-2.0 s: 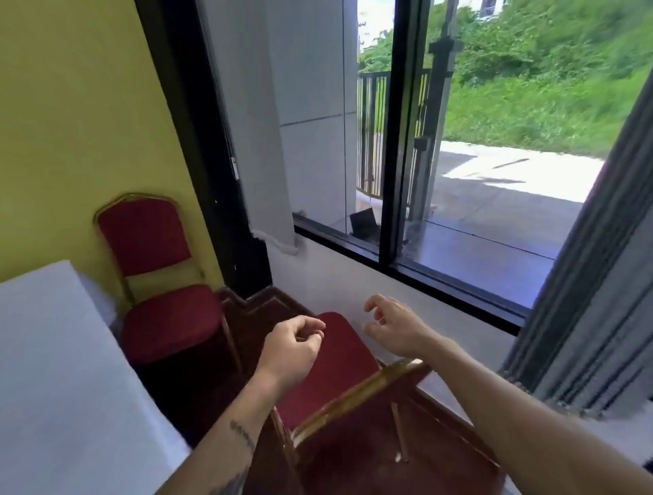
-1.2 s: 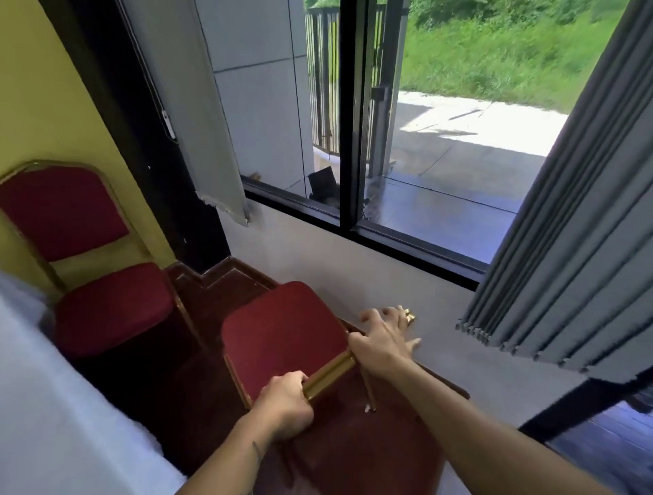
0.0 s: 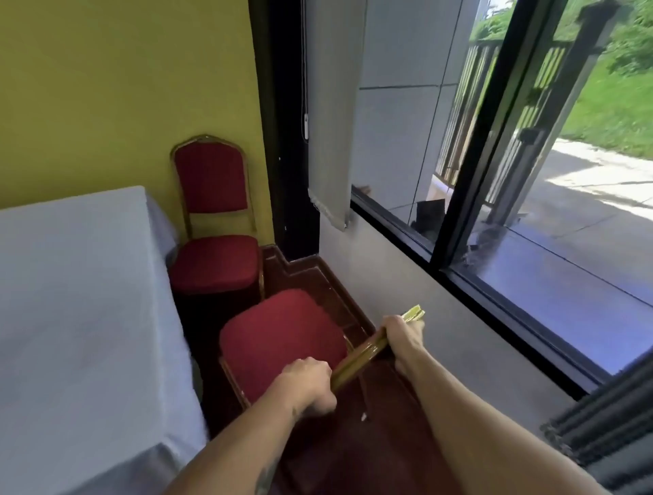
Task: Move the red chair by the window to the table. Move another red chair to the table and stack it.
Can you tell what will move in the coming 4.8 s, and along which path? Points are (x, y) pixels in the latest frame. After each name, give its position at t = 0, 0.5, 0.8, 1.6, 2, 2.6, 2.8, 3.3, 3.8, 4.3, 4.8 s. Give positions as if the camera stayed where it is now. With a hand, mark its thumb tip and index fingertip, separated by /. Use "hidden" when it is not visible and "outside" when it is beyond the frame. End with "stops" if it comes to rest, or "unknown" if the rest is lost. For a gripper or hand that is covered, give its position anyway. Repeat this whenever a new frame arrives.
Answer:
red padded chair with gold frame: (301, 347) (299, 333) (300, 338) (288, 362) (275, 356) (246, 342) (234, 339) (213, 345) (237, 333) (218, 287) (218, 287)
left hand: (323, 398)/(323, 393) (353, 360)/(345, 359) (350, 368)/(349, 360) (372, 378)/(358, 373) (364, 327)/(348, 325) (330, 283)/(312, 283) (310, 280)/(293, 281) (290, 282)/(271, 277) (279, 227)/(261, 231) (250, 166)/(247, 166) (218, 141)/(218, 149)
right hand: (376, 327)/(398, 322) (372, 294)/(386, 287) (363, 308)/(382, 299) (369, 313)/(371, 304) (348, 280)/(344, 274) (302, 248)/(297, 248) (287, 246)/(283, 245) (266, 245)/(266, 242) (276, 215)/(271, 215) (277, 158)/(271, 154) (258, 145)/(252, 137)

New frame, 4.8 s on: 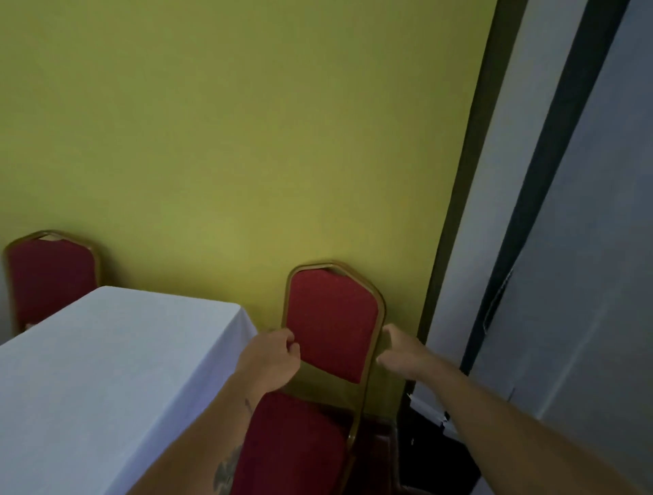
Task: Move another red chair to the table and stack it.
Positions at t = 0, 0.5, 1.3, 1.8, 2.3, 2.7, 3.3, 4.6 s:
red padded chair with gold frame: (316, 383) (324, 379) (312, 386) (307, 414) (300, 423) (295, 442) (306, 435) (258, 442)
left hand: (293, 340)/(291, 353) (344, 273)/(328, 274) (389, 292)/(354, 275) (391, 328)/(372, 302) (415, 374)/(384, 355) (420, 359)/(372, 348) (417, 366)/(382, 350) (349, 452)/(321, 400)
right hand: (382, 358)/(384, 325) (381, 304)/(387, 287) (389, 318)/(399, 314) (403, 365)/(400, 360) (414, 327)/(403, 322) (371, 312)/(373, 308) (388, 325)/(388, 317) (336, 369)/(341, 358)

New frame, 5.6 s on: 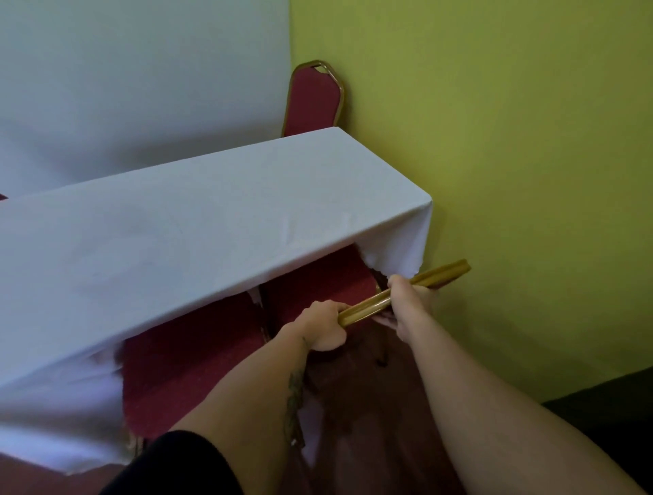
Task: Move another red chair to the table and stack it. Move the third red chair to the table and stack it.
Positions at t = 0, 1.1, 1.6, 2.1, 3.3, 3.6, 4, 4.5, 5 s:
red padded chair with gold frame: (184, 373) (184, 373) (170, 377) (152, 378) hidden hidden hidden hidden hidden
red padded chair with gold frame: hidden outside outside outside outside outside outside outside (1, 170)
left hand: (336, 334)/(355, 310) (186, 406)/(211, 384) outside (114, 487)/(142, 452) outside outside outside outside outside
right hand: (387, 285)/(392, 290) (306, 355)/(326, 350) (239, 439)/(255, 428) (245, 382)/(262, 372) outside outside outside outside outside

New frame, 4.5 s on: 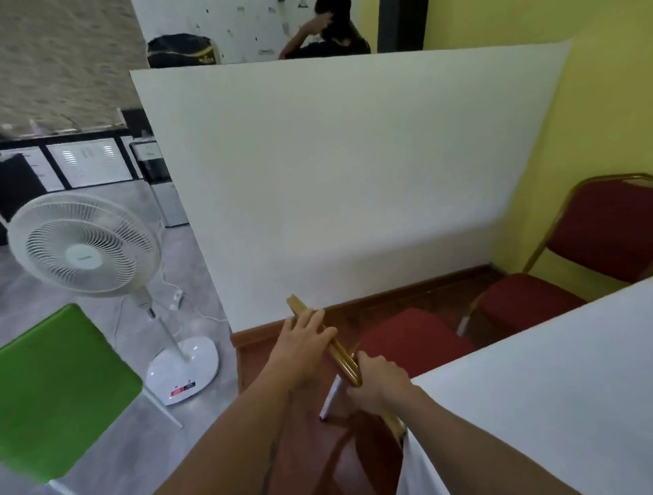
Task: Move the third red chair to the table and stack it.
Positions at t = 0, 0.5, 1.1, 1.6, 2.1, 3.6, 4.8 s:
red padded chair with gold frame: (388, 352) (379, 333) (380, 319) (362, 305) (372, 300) (420, 274) (417, 271)
left hand: (313, 361)/(334, 325) (320, 310)/(328, 297) (330, 286)/(312, 277) (318, 255)/(317, 255) (338, 243)/(343, 241) (414, 221)/(420, 216) (445, 209)/(444, 223)
right hand: (347, 388)/(356, 369) (336, 346)/(344, 340) (338, 328)/(346, 326) (296, 288)/(305, 291) (308, 266)/(340, 262) (378, 236)/(409, 241) (413, 226)/(437, 237)

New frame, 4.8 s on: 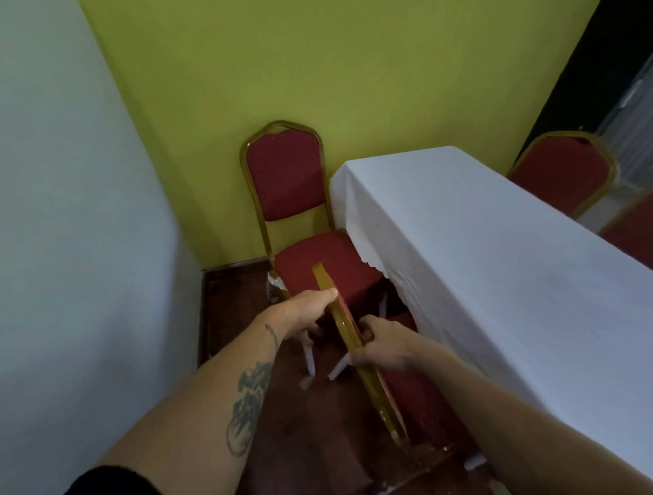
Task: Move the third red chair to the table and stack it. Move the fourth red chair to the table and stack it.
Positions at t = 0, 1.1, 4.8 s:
red padded chair with gold frame: (383, 383) hidden (347, 327)
red padded chair with gold frame: (308, 235) (308, 235) (331, 246)
left hand: (337, 288)/(327, 302) (210, 149)/(220, 150) (290, 219)/(289, 214)
right hand: (345, 357)/(356, 324) (261, 161)/(279, 156) (276, 196)/(285, 191)

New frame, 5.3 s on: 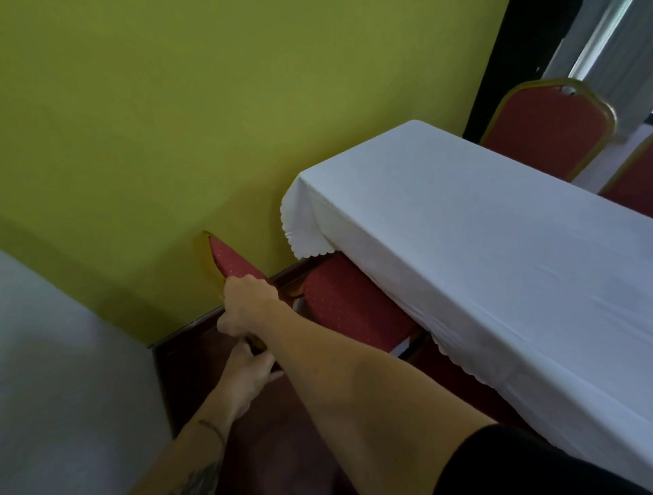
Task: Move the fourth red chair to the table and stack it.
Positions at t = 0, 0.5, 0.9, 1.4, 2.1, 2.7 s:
red padded chair with gold frame: (469, 388) (469, 388) (469, 388) (469, 388) outside outside
red padded chair with gold frame: (306, 296) (318, 280) (320, 275) (327, 296) stops
left hand: (288, 345)/(278, 329) (310, 316)/(298, 308) (308, 309)/(298, 297) (319, 371)/(319, 359) (406, 471)/(367, 424) (412, 455)/(393, 438)
right hand: (227, 319)/(234, 299) (254, 297)/(254, 280) (264, 285)/(272, 274) (346, 338)/(347, 330) outside outside

